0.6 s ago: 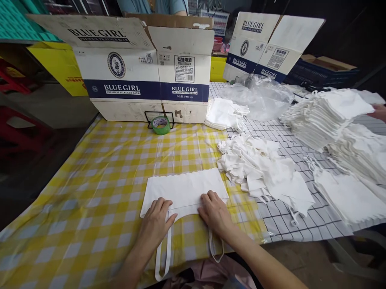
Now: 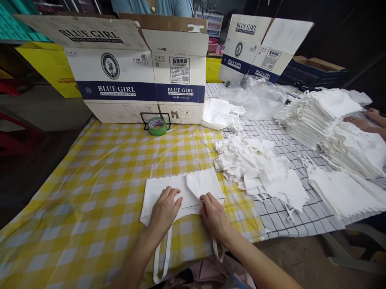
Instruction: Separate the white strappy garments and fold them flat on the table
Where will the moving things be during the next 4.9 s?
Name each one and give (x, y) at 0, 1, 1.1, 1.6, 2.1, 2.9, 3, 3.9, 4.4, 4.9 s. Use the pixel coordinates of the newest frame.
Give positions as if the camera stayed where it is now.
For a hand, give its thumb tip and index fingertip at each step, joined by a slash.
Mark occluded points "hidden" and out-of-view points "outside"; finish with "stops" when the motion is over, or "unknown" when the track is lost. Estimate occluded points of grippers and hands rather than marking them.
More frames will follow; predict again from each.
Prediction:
white strappy camisole top: (183, 193) (182, 197) (181, 197) (192, 198) (191, 197) (187, 194) (189, 195) (183, 209) (183, 213) (181, 201)
left hand: (181, 197)/(181, 194) (216, 205)/(215, 207) (211, 196)/(213, 193) (209, 174)/(209, 179) (189, 190)/(193, 186) (171, 204)/(169, 204) (168, 205)/(166, 204) (155, 208)/(159, 202) (153, 209)/(157, 199) (147, 210)/(147, 205)
right hand: (207, 206)/(200, 204) (214, 183)/(216, 188) (216, 182)/(218, 189) (221, 183)/(217, 186) (219, 182)/(216, 186) (185, 208)/(184, 203) (178, 214)/(178, 214) (167, 189)/(169, 190) (170, 202)/(170, 200) (191, 216)/(188, 219)

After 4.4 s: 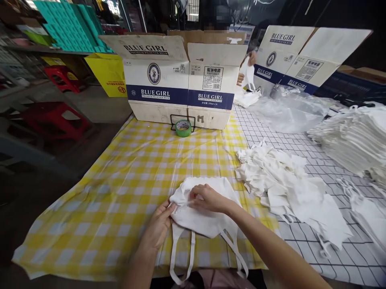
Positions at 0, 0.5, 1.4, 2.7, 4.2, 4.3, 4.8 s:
white strappy camisole top: (204, 214) (202, 202) (205, 201) (207, 199) stops
left hand: (178, 203)/(180, 195) (170, 203)/(170, 198) (191, 213)/(191, 203) (226, 231)/(230, 227) (222, 219)/(226, 219) (224, 218)/(227, 219) (167, 225)/(164, 219)
right hand: (193, 201)/(192, 198) (211, 219)/(207, 221) (237, 237)/(241, 238) (260, 251)/(255, 251) (264, 274)/(261, 257) (265, 275)/(262, 258) (246, 267)/(239, 256)

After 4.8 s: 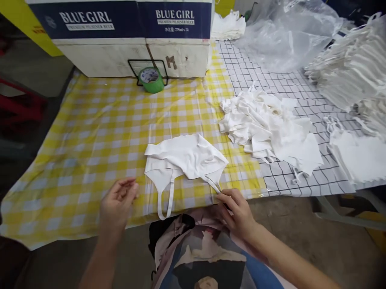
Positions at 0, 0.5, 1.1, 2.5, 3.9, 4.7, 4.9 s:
white strappy camisole top: (185, 158) (183, 159) (176, 156) (170, 158) (183, 158) (184, 155) (188, 155)
left hand: (141, 186)/(138, 181) (159, 218)/(164, 213) (139, 170)/(136, 164) (135, 169)/(138, 178) (147, 188)/(143, 193) (211, 156)/(210, 152) (202, 151)/(198, 152)
right hand: (223, 204)/(216, 197) (171, 188)/(171, 188) (164, 164)/(167, 170) (175, 148)/(178, 154) (222, 196)/(220, 191) (237, 201)/(230, 192) (242, 201)/(238, 191)

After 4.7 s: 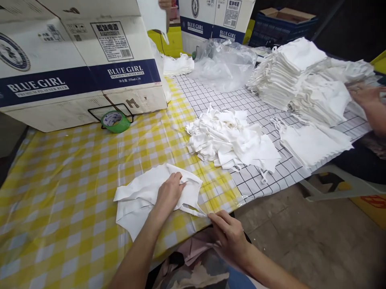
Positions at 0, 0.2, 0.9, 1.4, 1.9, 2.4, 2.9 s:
white strappy camisole top: (156, 191) (159, 191) (147, 204) (148, 205) (147, 204) (133, 217) (125, 219)
left hand: (185, 183)/(184, 179) (173, 182)/(171, 183) (133, 226)/(130, 220) (137, 225)/(133, 210) (145, 221)/(140, 226) (106, 228)/(102, 231) (93, 236)/(87, 240)
right hand: (216, 224)/(207, 216) (221, 222)/(213, 213) (207, 234)/(201, 229) (197, 249)/(194, 247) (201, 246)/(199, 246) (188, 221)/(185, 222) (161, 258)/(167, 243)

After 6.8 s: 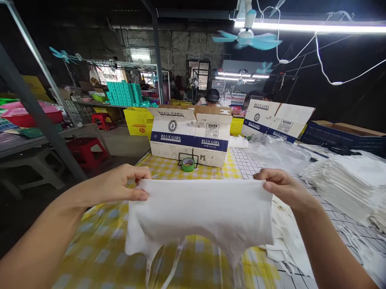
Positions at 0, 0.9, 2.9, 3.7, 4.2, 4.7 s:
white strappy camisole top: (199, 211) (197, 213) hidden (216, 225) (210, 235) (206, 232)
left hand: (145, 196)/(141, 194) (177, 257)/(169, 265) unknown
right hand: (262, 183)/(262, 189) (234, 271)/(236, 271) unknown

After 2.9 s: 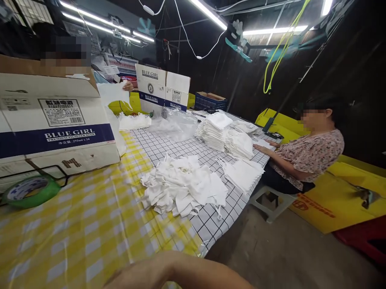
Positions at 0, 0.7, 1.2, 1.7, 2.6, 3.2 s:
white strappy camisole top: hidden (100, 274) (103, 287) outside (107, 288) outside

